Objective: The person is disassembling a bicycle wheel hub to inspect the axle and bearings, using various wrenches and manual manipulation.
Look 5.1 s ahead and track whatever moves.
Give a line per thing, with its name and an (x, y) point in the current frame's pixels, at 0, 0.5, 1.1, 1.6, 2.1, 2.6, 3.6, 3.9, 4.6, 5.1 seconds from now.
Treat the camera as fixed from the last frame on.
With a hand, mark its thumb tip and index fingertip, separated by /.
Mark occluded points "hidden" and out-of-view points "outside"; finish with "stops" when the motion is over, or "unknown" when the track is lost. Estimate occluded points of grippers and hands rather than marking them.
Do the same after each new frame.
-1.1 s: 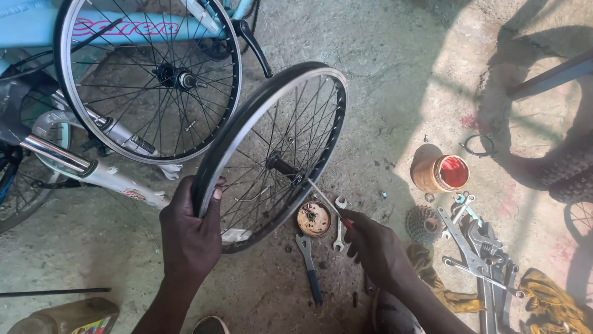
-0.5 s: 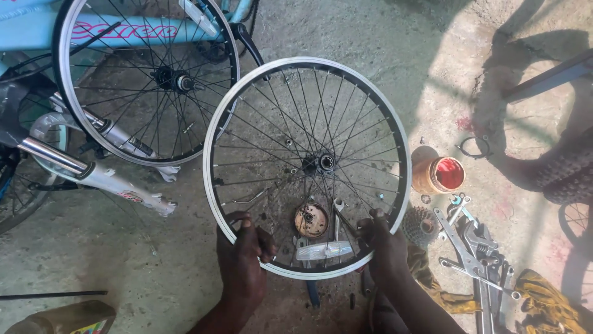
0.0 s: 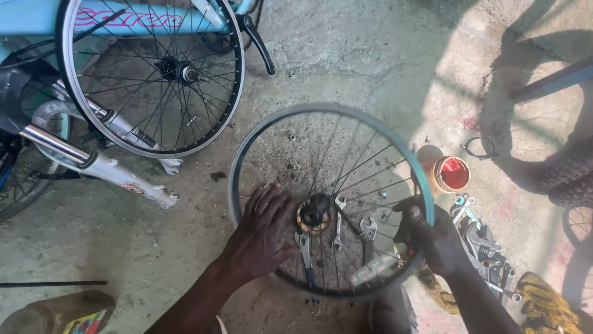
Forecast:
bicycle wheel with white reflector: (329, 201) (278, 219) (270, 193) (273, 200) (276, 205) (276, 205) (203, 181) (208, 185) (214, 189) (237, 206)
red-handled screwdriver: (372, 248) (382, 259) (324, 254) (326, 256) (327, 257) (327, 257) (342, 251) (341, 253) (349, 246) (369, 225)
left hand: (301, 252)/(290, 201) (282, 239)/(264, 247) (283, 226)/(279, 226) (289, 231)/(281, 231) (290, 233)/(283, 230) (289, 234)/(282, 232) (236, 212)/(227, 209) (239, 215)/(230, 212) (244, 216)/(234, 215) (253, 221)/(246, 222)
right hand: (411, 208)/(397, 210) (375, 230)/(367, 226) (318, 254)/(321, 272) (320, 256)/(317, 268) (321, 256)/(318, 271) (323, 257)/(319, 271) (343, 260)/(346, 264) (340, 261)/(345, 265) (347, 246)/(343, 247) (367, 231)/(360, 233)

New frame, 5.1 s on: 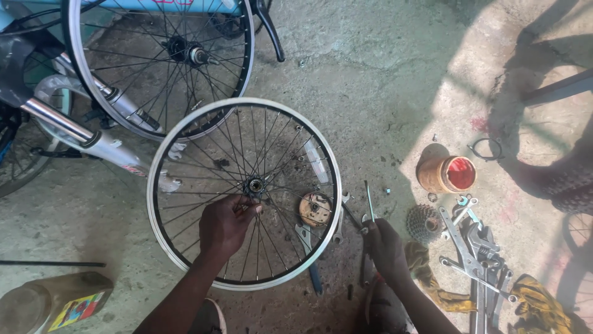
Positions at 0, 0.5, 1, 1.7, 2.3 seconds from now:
bicycle wheel with white reflector: (245, 193) (234, 160) (249, 129) (265, 131) (280, 147)
red-handled screwdriver: (373, 221) (374, 217) (372, 229) (373, 242) (373, 242)
left hand: (259, 209)/(252, 210) (252, 180)/(245, 176) (261, 150)/(257, 142) (258, 153)/(246, 138) (248, 192)/(243, 175)
right hand: (371, 227)/(364, 229) (378, 221)/(375, 216) (375, 231)/(368, 227) (404, 247)/(396, 255) (410, 253)/(420, 244)

